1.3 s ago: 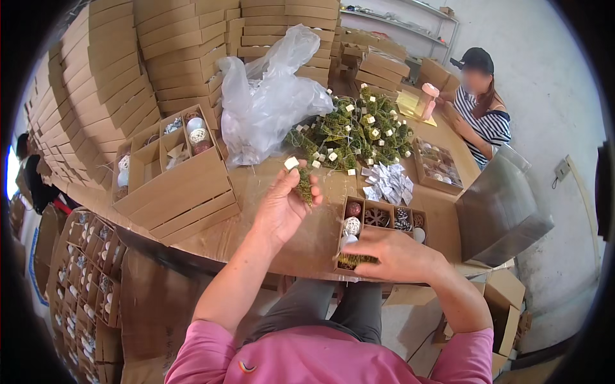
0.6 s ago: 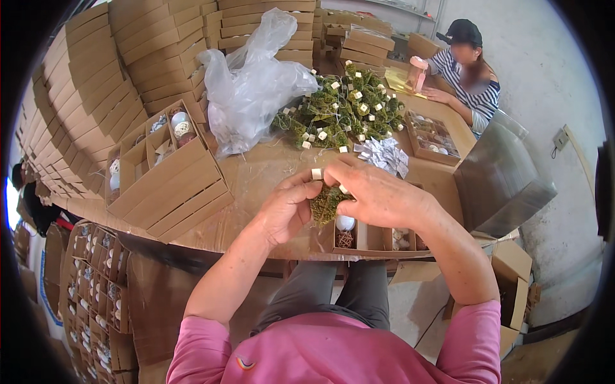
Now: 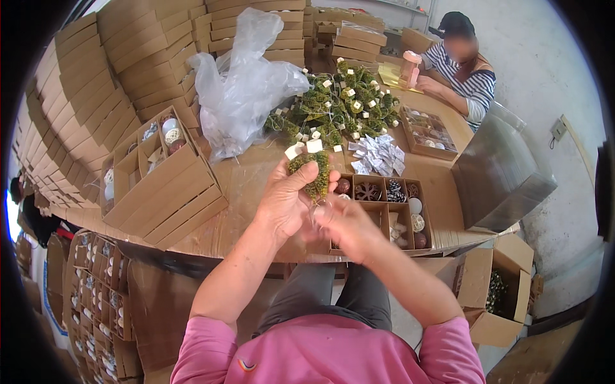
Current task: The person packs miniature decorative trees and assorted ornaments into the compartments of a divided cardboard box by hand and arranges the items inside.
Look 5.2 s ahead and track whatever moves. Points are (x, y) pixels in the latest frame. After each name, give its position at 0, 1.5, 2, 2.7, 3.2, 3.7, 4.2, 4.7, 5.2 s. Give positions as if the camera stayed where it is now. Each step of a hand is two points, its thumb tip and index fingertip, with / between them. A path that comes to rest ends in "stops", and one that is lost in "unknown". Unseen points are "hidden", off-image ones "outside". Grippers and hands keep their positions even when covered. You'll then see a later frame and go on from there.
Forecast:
miniature green tree with wooden base: (301, 170) hidden (360, 228) stops
miniature green tree with wooden base: (318, 170) hidden (372, 229) stops
miniature green tree with wooden base: hidden hidden hidden (298, 110) (267, 77) (285, 122) hidden hidden hidden
miniature green tree with wooden base: hidden hidden hidden hidden hidden hidden (282, 129) (289, 136) (339, 223)
left hand: (312, 163)/(313, 148) (364, 248)/(377, 227) (340, 184)/(345, 171) (289, 122)/(289, 115) (272, 83)/(269, 71) (274, 133)/(279, 123) (272, 126)/(272, 109) (281, 112)/(291, 120) (336, 229)/(326, 179)
right hand: (316, 206)/(311, 208) (378, 255)/(379, 245) (385, 268)/(386, 249) (375, 269)/(377, 258) (373, 265)/(375, 256) (381, 266)/(381, 255) (377, 269)/(378, 260) (376, 250)/(380, 233) (335, 213)/(340, 206)

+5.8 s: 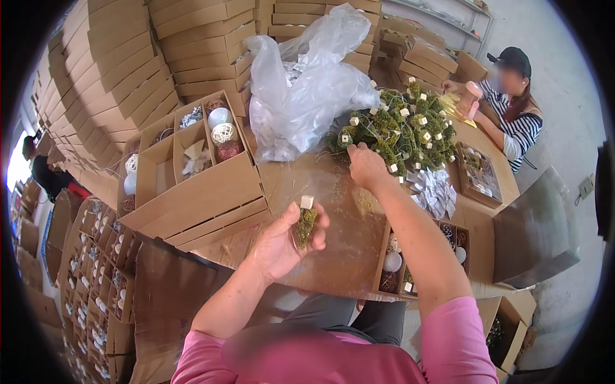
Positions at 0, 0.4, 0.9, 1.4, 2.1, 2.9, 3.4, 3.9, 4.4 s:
miniature green tree with wooden base: (306, 222) (312, 220) (330, 239) (345, 274) (324, 166) (342, 149) (349, 128) (388, 178) (372, 160)
miniature green tree with wooden base: hidden hidden hidden hidden hidden (414, 138) (426, 152) (396, 185) (388, 163)
left hand: (294, 203)/(322, 206) (307, 208)/(324, 204) (337, 227)/(343, 229) (353, 284)/(350, 264) (333, 162)/(339, 151) (348, 138)/(356, 141) (352, 117)/(360, 116) (403, 160)/(414, 163) (383, 149)/(388, 144)
right hand: (354, 164)/(352, 154) (344, 171)/(354, 161) (340, 153)/(341, 160) (329, 167)/(337, 156) (402, 133)/(403, 120) (416, 129)/(414, 123) (433, 148)/(427, 137) (405, 169)/(400, 142) (374, 213)/(376, 208)

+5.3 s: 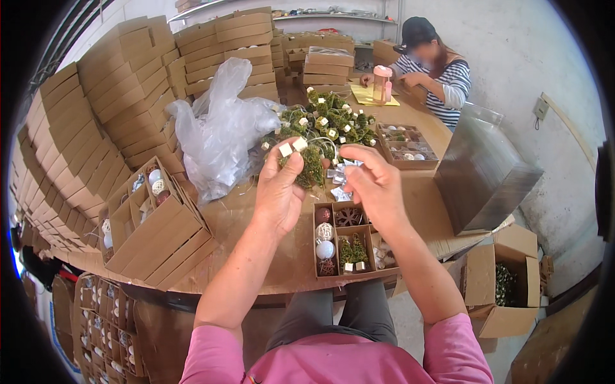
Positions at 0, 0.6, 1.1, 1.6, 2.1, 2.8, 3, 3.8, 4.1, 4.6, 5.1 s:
miniature green tree with wooden base: (293, 165) (293, 178) (275, 170) (275, 174) (301, 207) (342, 240) (344, 243) stops
miniature green tree with wooden base: (309, 164) (306, 178) (286, 166) (285, 171) (319, 210) (353, 240) stops
small white sachet: hidden hidden hidden hidden hidden hidden hidden (378, 178) (376, 176) (367, 229) (357, 244)
left hand: (299, 151)/(298, 139) (286, 167)/(298, 151) (268, 154)/(279, 141) (268, 159)/(278, 147) (312, 199)/(311, 188) (336, 229)/(332, 219) (336, 229)/(335, 224) (352, 278)/(363, 254) (363, 296)/(359, 255) (362, 289)/(357, 250) (359, 285)/(356, 245)
right hand: (346, 169)/(342, 154) (346, 155)/(344, 162) (324, 253)/(325, 251) (306, 231)/(305, 240) (324, 193)/(328, 198) (358, 230)/(362, 230) (358, 232)/(362, 233) (377, 189)/(381, 183) (378, 188)/(378, 184) (375, 234)/(373, 229) (370, 248)/(363, 242)

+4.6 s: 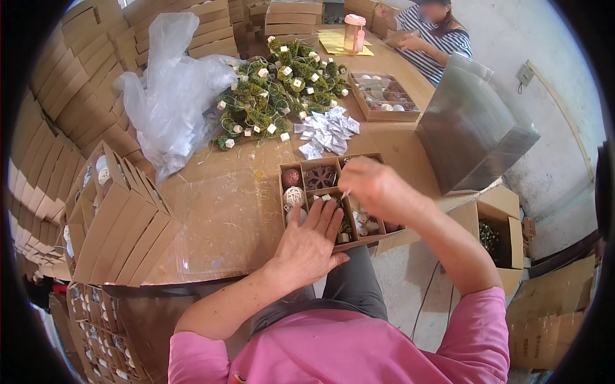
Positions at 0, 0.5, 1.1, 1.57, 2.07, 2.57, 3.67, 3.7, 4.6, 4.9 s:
small white sachet: (345, 193) (334, 209) (338, 200) (340, 206) (340, 206) (340, 206) (340, 206) (340, 206) (340, 206) (338, 213)
clear plastic lid: hidden hidden hidden hidden hidden (177, 164) (345, 201) (344, 200) (340, 204) (342, 206)
left hand: (344, 255)/(336, 211) (341, 250)/(333, 206) (344, 243)/(338, 205) (351, 246)/(350, 205) (350, 235)/(348, 201) (337, 237)/(345, 210) (296, 192)/(279, 165) (299, 187)/(282, 161) (350, 219)/(347, 179) (345, 220)/(345, 183)
right hand: (354, 194)/(352, 189) (349, 208)/(342, 203) (353, 201)/(351, 199) (380, 200)/(375, 201) (256, 268)/(257, 265) (308, 155)/(302, 161) (393, 182)/(396, 187) (392, 182)/(396, 188) (388, 215)/(396, 214) (391, 218)/(387, 232)

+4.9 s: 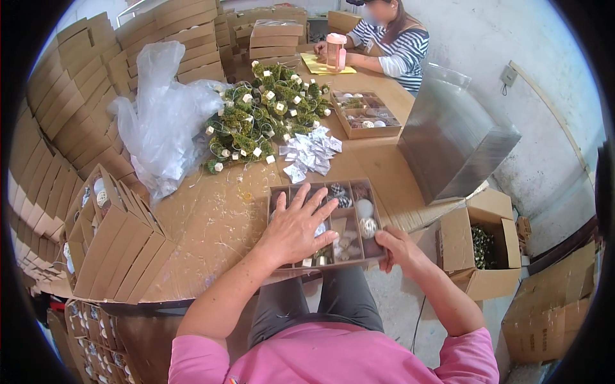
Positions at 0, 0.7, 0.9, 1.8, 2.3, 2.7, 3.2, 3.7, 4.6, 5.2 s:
divided cardboard box of ornaments: (325, 225) (339, 159) (343, 96) (361, 102) stops
small white sachet: (320, 229) (332, 155) (341, 85) (357, 92) stops
clear plastic lid: (325, 223) (339, 155) (345, 92) (362, 98) stops
left hand: (333, 235)/(332, 200) (274, 242)/(271, 212) (277, 272)/(271, 250) (292, 276)/(281, 253) (285, 272)/(276, 249) (281, 272)/(272, 250) (279, 274)/(270, 252) (277, 278)/(271, 257) (90, 277)/(79, 257) (84, 280)/(76, 269)
right hand: (378, 231)/(377, 244) (392, 180)/(384, 180) (388, 110)/(383, 117) (347, 135)/(350, 148) outside outside (357, 277)/(348, 275) (322, 253)/(314, 251) (297, 257)/(291, 253) (301, 255)/(295, 252)

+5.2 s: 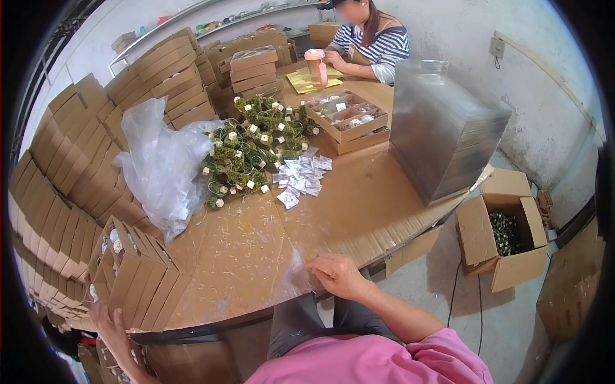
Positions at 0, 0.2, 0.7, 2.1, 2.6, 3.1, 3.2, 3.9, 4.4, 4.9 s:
divided cardboard box of ornaments: (109, 267) (106, 264) (196, 241) (293, 247) stops
white wicker ball with string: (118, 246) (118, 243) (231, 234) (254, 249) (254, 249) (254, 249) (256, 248) (261, 248) (257, 245) (257, 240)
left hand: (114, 313)/(105, 304) (109, 309)/(101, 302) (185, 312)/(175, 305) (246, 272)/(241, 267) (256, 249)/(255, 248) (260, 249)/(258, 247) (258, 249)/(257, 247) (257, 252)/(256, 250) (256, 249)/(255, 248) (259, 244)/(260, 244)
right hand: (316, 269)/(310, 267) (312, 270)/(306, 268) (322, 260)/(314, 259) (383, 220)/(375, 218) (382, 211)/(376, 212) (291, 245)/(286, 241) (288, 251)/(281, 245) (268, 247)/(275, 231) (265, 240)/(273, 228) (265, 233)/(279, 223)

